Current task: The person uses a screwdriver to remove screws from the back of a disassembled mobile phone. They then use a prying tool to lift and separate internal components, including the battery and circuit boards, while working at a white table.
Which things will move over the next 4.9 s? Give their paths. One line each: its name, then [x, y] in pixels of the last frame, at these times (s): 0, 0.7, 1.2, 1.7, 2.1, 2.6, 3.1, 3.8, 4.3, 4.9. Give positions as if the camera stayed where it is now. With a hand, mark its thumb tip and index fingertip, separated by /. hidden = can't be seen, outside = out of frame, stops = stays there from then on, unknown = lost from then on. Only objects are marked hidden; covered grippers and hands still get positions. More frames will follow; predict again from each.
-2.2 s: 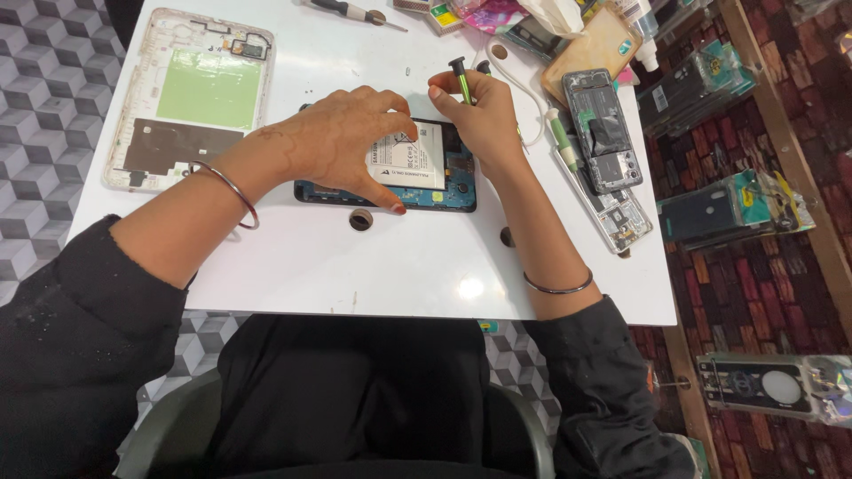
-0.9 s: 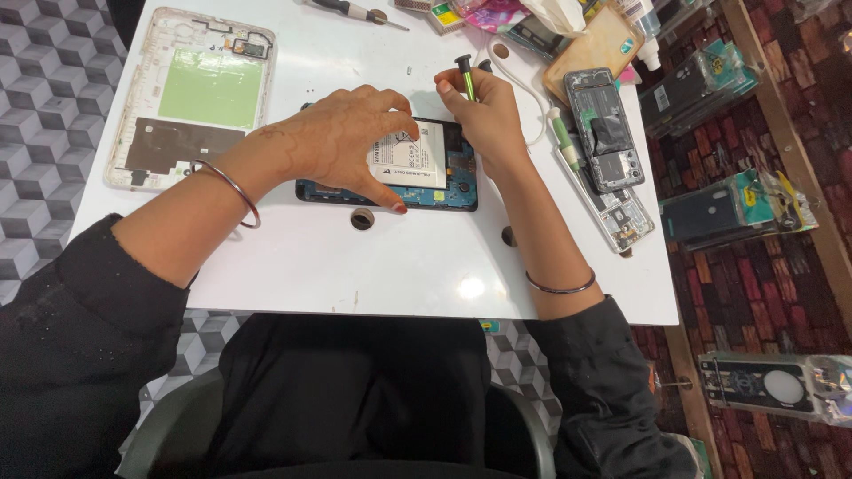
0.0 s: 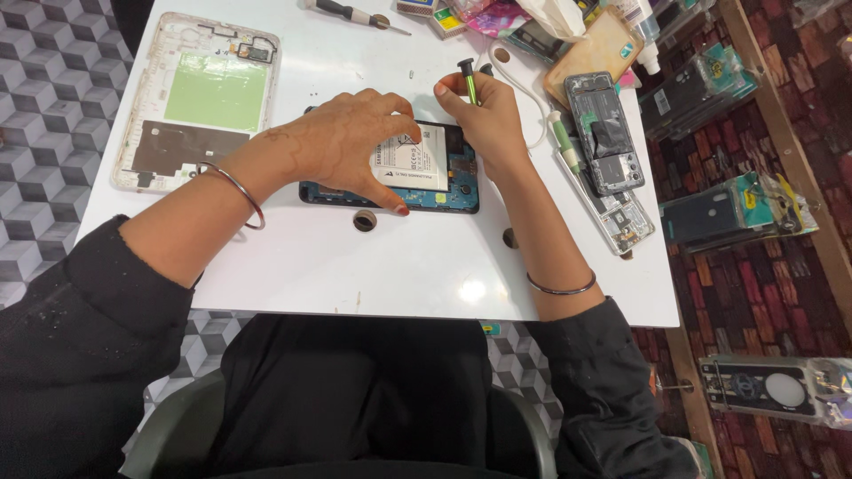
green and black precision screwdriver: [474, 96] [473, 94] [472, 96] [483, 95] [493, 98] [487, 101] [475, 122] [507, 134] [501, 143] [492, 126]
left hand: [399, 220]/[409, 143] [400, 219]/[410, 143] [400, 219]/[410, 143] [401, 219]/[411, 142] [402, 220]/[411, 143] [402, 220]/[413, 142] [400, 221]/[410, 145] [401, 218]/[421, 151] [409, 225]/[429, 155] [391, 218]/[418, 150]
right hand: [437, 87]/[439, 92] [434, 86]/[441, 94] [436, 91]/[438, 97] [443, 91]/[448, 95] [453, 91]/[455, 94] [458, 103]/[456, 107] [447, 135]/[447, 138] [485, 154]/[480, 142] [483, 167]/[481, 153] [464, 144]/[465, 138]

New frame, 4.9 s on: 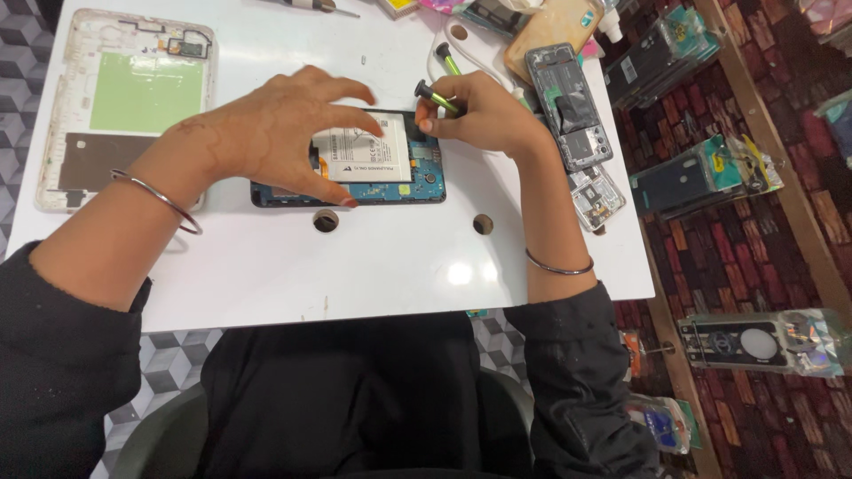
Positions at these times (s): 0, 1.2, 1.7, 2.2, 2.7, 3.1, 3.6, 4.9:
green and black precision screwdriver: [449, 105] [455, 162] [456, 168] [458, 170] [475, 144] [482, 131] [477, 132] [526, 105]
left hand: [351, 210]/[373, 137] [409, 232]/[412, 200] [407, 230]/[415, 199] [403, 222]/[419, 202] [403, 223]/[418, 198] [403, 224]/[425, 198] [398, 216]/[417, 197] [298, 62]/[299, 66]
right hand: [422, 126]/[423, 120] [435, 194]/[429, 183] [437, 195]/[433, 182] [438, 197]/[434, 181] [459, 160]/[455, 154] [475, 148]/[471, 142] [473, 150]/[469, 144] [514, 84]/[493, 96]

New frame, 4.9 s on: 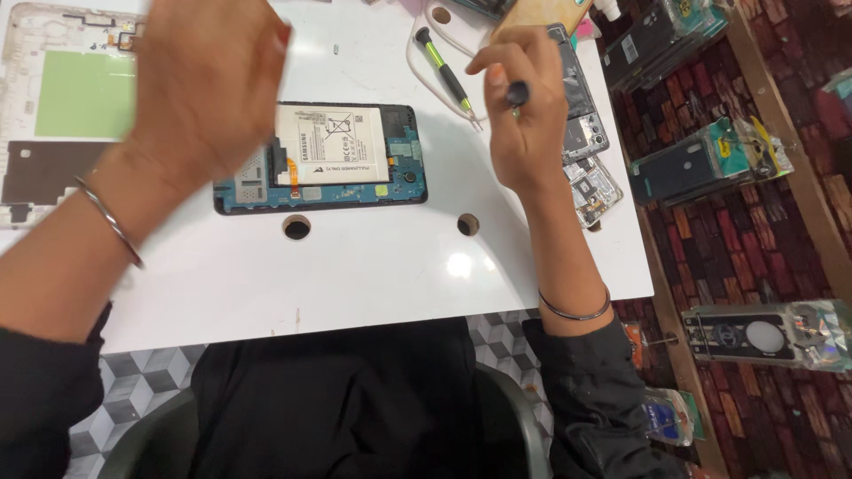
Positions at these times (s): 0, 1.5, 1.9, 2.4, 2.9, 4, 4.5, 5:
green and black precision screwdriver: [516, 97] [452, 132] [489, 94] [492, 82] [532, 51] [493, 88] stops
opened phone with blue circuit board and white battery: [321, 157] [361, 171] [363, 172] [363, 172] [363, 172] [367, 166] stops
left hand: [274, 58]/[275, 63] [238, 78]/[225, 68] [217, 34]/[216, 36] [228, 60]/[221, 60] [353, 218]/[367, 139] [366, 229]/[384, 162] stops
right hand: [503, 76]/[483, 88] [430, 164]/[420, 107] [454, 96]/[458, 91] [462, 84]/[473, 91] [516, 45]/[574, 12] [488, 89]/[524, 41] [484, 89]/[521, 43] [486, 88]/[519, 53]

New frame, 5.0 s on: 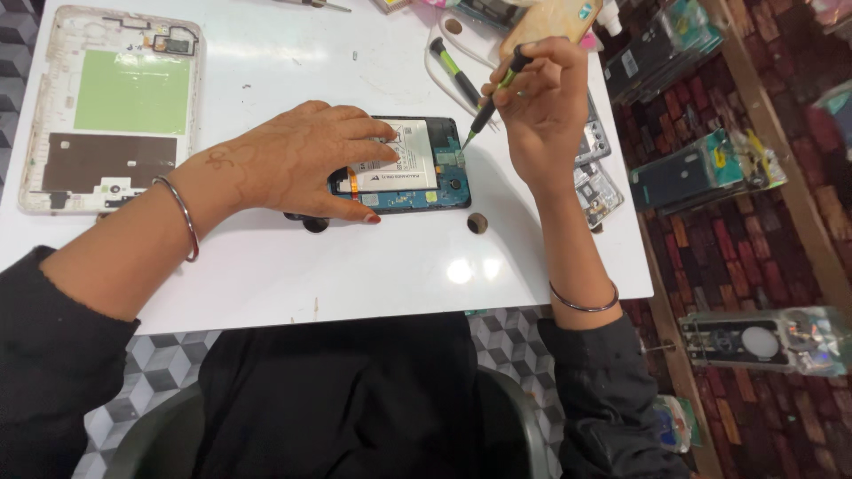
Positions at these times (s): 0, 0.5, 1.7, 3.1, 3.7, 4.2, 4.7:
left hand: [374, 226]/[387, 165] [420, 217]/[442, 163] [466, 211]/[451, 176] [467, 205]/[452, 162] [464, 203]/[454, 161] stops
right hand: [493, 94]/[525, 61] [479, 97]/[521, 54] [490, 115]/[520, 42] [492, 99]/[527, 29] [485, 99]/[537, 33] [487, 93]/[538, 50] [476, 103]/[525, 39]

